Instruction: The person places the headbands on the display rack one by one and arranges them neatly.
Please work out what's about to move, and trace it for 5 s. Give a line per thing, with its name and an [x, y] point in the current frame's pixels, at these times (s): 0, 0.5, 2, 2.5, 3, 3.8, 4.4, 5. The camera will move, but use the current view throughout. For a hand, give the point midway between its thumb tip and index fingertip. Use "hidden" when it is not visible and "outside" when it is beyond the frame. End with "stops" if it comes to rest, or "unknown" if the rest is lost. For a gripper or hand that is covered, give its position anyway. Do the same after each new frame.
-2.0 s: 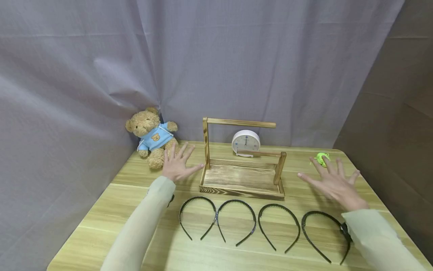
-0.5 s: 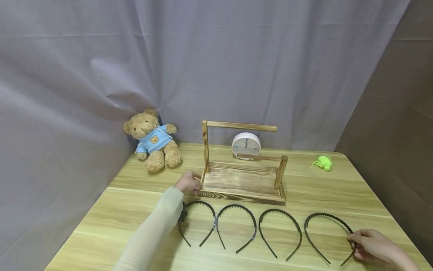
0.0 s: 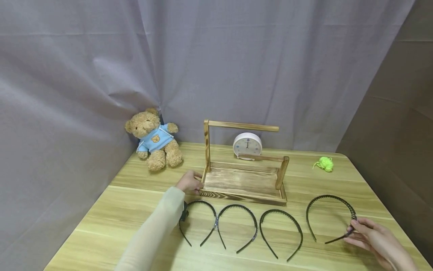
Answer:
black toothed headband: [332, 217] [330, 201] [310, 160] [305, 154] [299, 151] [289, 146] [283, 140] [273, 138]
right hand: [351, 222] [350, 209] [327, 172] [321, 166] [315, 163] [305, 157] [297, 150] [287, 147]

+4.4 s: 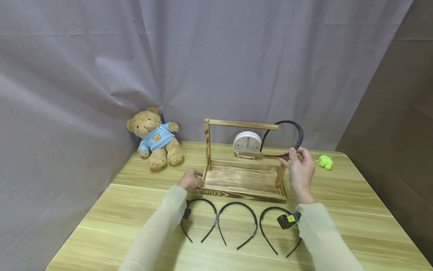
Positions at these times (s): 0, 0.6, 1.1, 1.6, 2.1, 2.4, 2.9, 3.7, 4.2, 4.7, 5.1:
black toothed headband: [282, 139] [273, 136] [265, 134] [257, 134] [250, 134] [246, 134] [240, 133] [233, 133] [229, 133] [223, 133] [220, 133]
right hand: [296, 148] [286, 145] [278, 144] [270, 143] [263, 143] [259, 142] [253, 141] [245, 141] [240, 141] [235, 141] [230, 141]

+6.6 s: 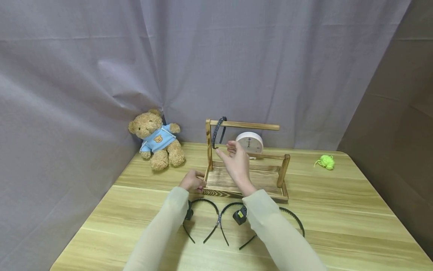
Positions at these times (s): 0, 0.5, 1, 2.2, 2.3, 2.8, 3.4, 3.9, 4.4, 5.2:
black toothed headband: [290, 221] [290, 221] [290, 221] [290, 221] [290, 221] [290, 221] [290, 221] [282, 221] [279, 216] [281, 197]
right hand: [230, 146] [234, 151] [239, 159] [269, 175] [272, 178] [287, 191] [303, 212] [307, 224] [304, 223] [304, 210]

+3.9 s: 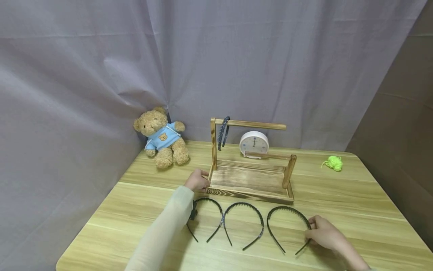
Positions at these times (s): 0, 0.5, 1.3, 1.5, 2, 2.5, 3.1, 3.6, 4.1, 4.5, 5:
black toothed headband: [289, 227] [286, 223] [289, 204] [291, 201] [297, 189] [302, 178] [307, 162] [305, 157] [307, 151] [305, 144] [299, 142]
right hand: [313, 226] [310, 226] [310, 212] [311, 208] [314, 196] [315, 186] [317, 172] [315, 167] [314, 161] [311, 156] [307, 151]

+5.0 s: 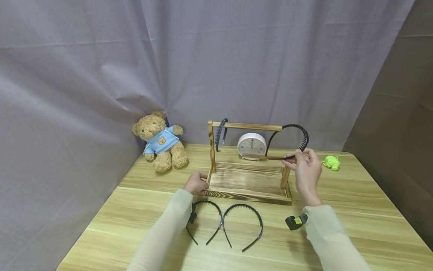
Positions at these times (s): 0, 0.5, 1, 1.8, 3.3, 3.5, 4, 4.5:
black toothed headband: [287, 142] [283, 139] [275, 138] [266, 137] [248, 134] [245, 135] [238, 135] [234, 136]
right hand: [303, 151] [298, 147] [290, 146] [279, 144] [258, 141] [255, 142] [246, 143] [238, 142]

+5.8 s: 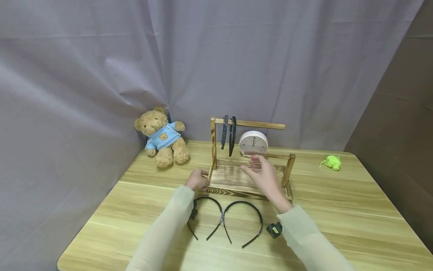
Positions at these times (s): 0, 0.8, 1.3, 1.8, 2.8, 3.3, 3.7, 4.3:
glossy black toothed headband: [243, 222] [243, 222] [243, 222] [246, 221] [248, 199] [250, 185] [250, 176] [249, 168]
right hand: [253, 162] [261, 185] [265, 217] [269, 216] [270, 200] [270, 188] [270, 181] [266, 174]

